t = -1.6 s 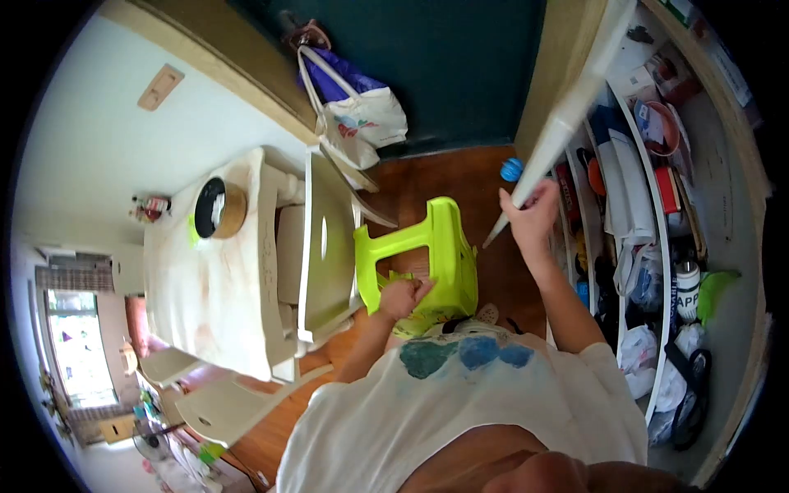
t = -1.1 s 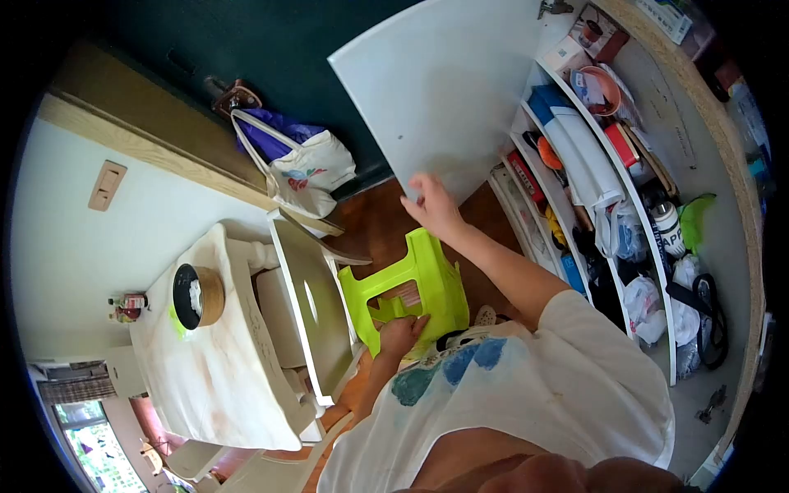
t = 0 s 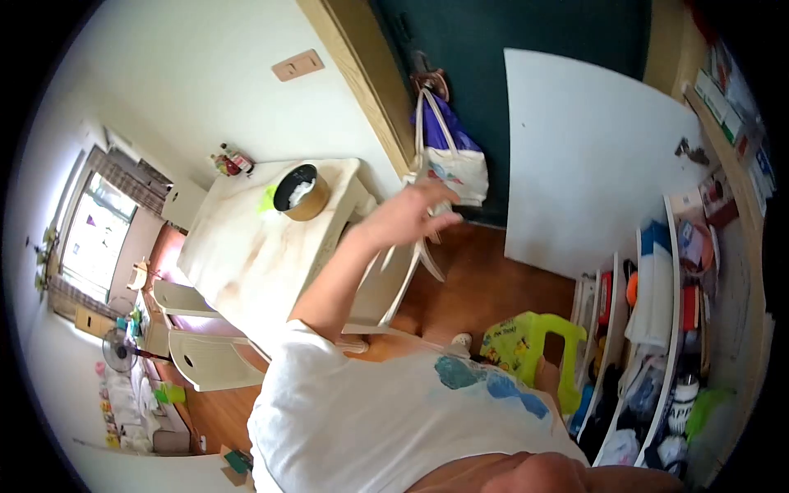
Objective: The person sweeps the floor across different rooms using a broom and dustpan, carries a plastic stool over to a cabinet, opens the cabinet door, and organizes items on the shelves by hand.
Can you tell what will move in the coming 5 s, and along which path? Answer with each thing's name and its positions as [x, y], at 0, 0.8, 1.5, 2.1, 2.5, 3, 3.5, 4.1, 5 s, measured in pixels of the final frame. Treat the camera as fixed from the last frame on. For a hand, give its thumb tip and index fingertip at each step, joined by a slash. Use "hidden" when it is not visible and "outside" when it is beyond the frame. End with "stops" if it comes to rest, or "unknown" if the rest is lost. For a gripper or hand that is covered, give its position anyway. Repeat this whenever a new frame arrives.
lime green plastic stool: [533, 354] [555, 310] [549, 305] [556, 322] [553, 333] [555, 341] [556, 343] [546, 374] [526, 437]
left hand: [454, 217]/[454, 200] [323, 77]/[315, 73] [333, 77]/[325, 74] [330, 70]/[323, 65] [332, 67]/[322, 63] [341, 65]/[324, 56] [344, 55]/[328, 51] [506, 73]/[514, 60] [561, 333]/[563, 328]
right hand: [540, 358]/[539, 375] [552, 302]/[550, 321] [549, 296]/[548, 314] [536, 328]/[534, 343] [532, 333]/[530, 347] [526, 337]/[525, 352] [527, 339]/[524, 357] [517, 373]/[519, 382] [532, 408]/[535, 424]

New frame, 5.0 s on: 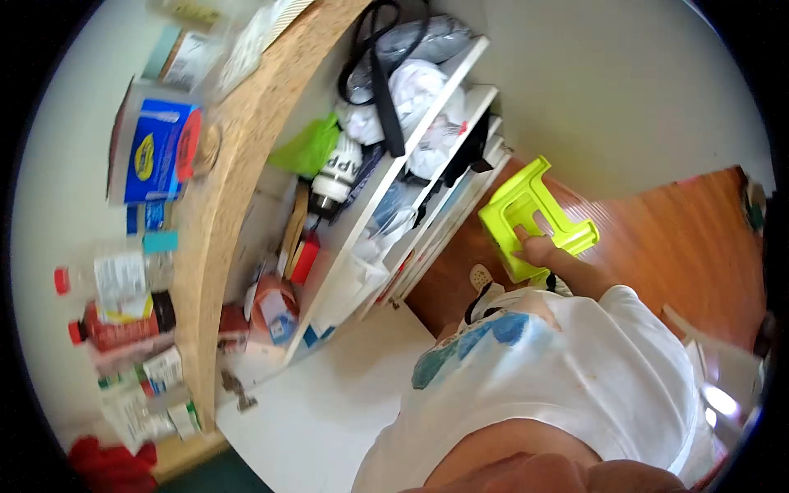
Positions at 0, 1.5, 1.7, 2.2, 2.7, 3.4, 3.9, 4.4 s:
lime green plastic stool: [533, 222] [518, 284] [505, 308] [491, 323] [505, 299] [510, 303] stops
left hand: [459, 333]/[455, 332] [460, 299]/[456, 299] [464, 285]/[461, 285] [489, 257]/[487, 254] [505, 249]/[501, 249] [471, 243]/[468, 243] [455, 264]/[444, 261] [468, 258]/[456, 255]
right hand: [517, 256]/[519, 231] [511, 310]/[522, 303] [506, 327]/[512, 321] [507, 329]/[506, 322] [506, 311]/[504, 310] [497, 297]/[497, 293] [501, 279]/[499, 277] [472, 380]/[448, 374]

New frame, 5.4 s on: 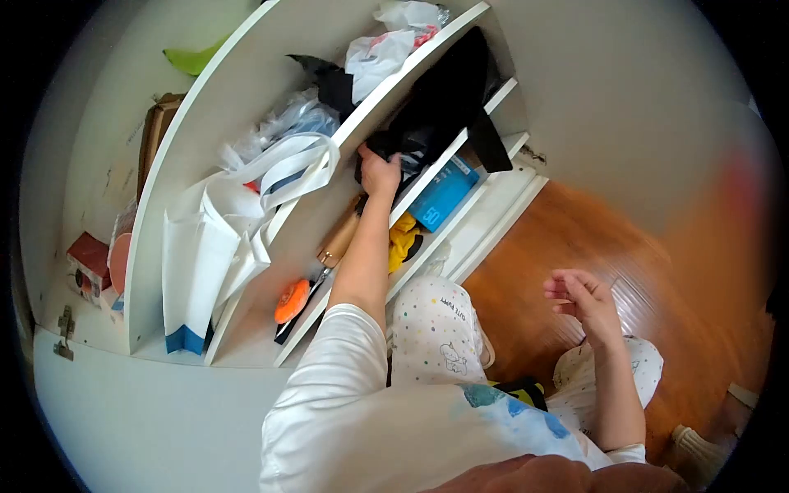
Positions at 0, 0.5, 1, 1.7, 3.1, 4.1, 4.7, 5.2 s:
glossy black plastic bag: [397, 154] [405, 177] [554, 255] [596, 268] stops
black fabric bag: [459, 92] [459, 92] [459, 92] [468, 99] [576, 275] [566, 273] stops
left hand: [399, 156]/[361, 143] [411, 197]/[382, 173] [540, 320]/[544, 285] [504, 127]/[465, 97] [565, 335]/[573, 308] [348, 236]/[338, 220] [343, 253]/[332, 231] [345, 273]/[329, 236]
right hand: [572, 277]/[560, 275] [553, 279]/[546, 283] [582, 262]/[568, 266] [605, 263]/[595, 259] [624, 274]/[609, 271] [579, 301]/[584, 285] [577, 303]/[583, 288] [573, 305]/[579, 291]

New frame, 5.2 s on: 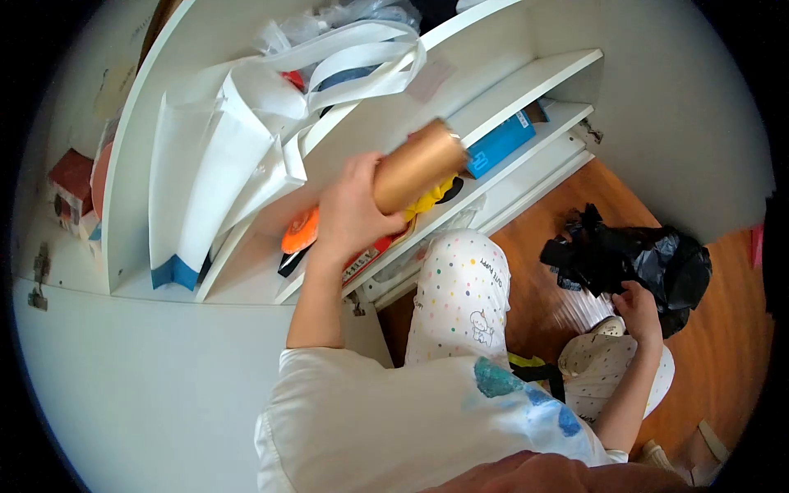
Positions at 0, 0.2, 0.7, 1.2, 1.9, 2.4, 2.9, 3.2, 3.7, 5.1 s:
gold thermos bottle: [407, 173] [531, 229] [551, 308] [556, 242] [547, 213] [545, 209] stops
orange plastic disc: [301, 230] [301, 230] [301, 230] [301, 230] [301, 230] [301, 230] [301, 230] [301, 230] [307, 221] [613, 249]
left hand: [399, 209]/[386, 160] [509, 268]/[515, 206] [566, 299]/[560, 307] [566, 222]/[566, 234] [550, 200]/[556, 209] [536, 193]/[551, 213] [578, 197]/[569, 189] [494, 177]/[492, 166] [302, 236]/[290, 224] [532, 271]/[537, 249]
right hand: [618, 298]/[624, 285] [612, 301]/[617, 287] [631, 299]/[638, 285] [637, 300]/[644, 284] [622, 290]/[629, 276] [615, 287]/[621, 276] [612, 286]/[614, 273] [609, 291]/[613, 280] [602, 290]/[606, 278] [634, 254]/[620, 246]

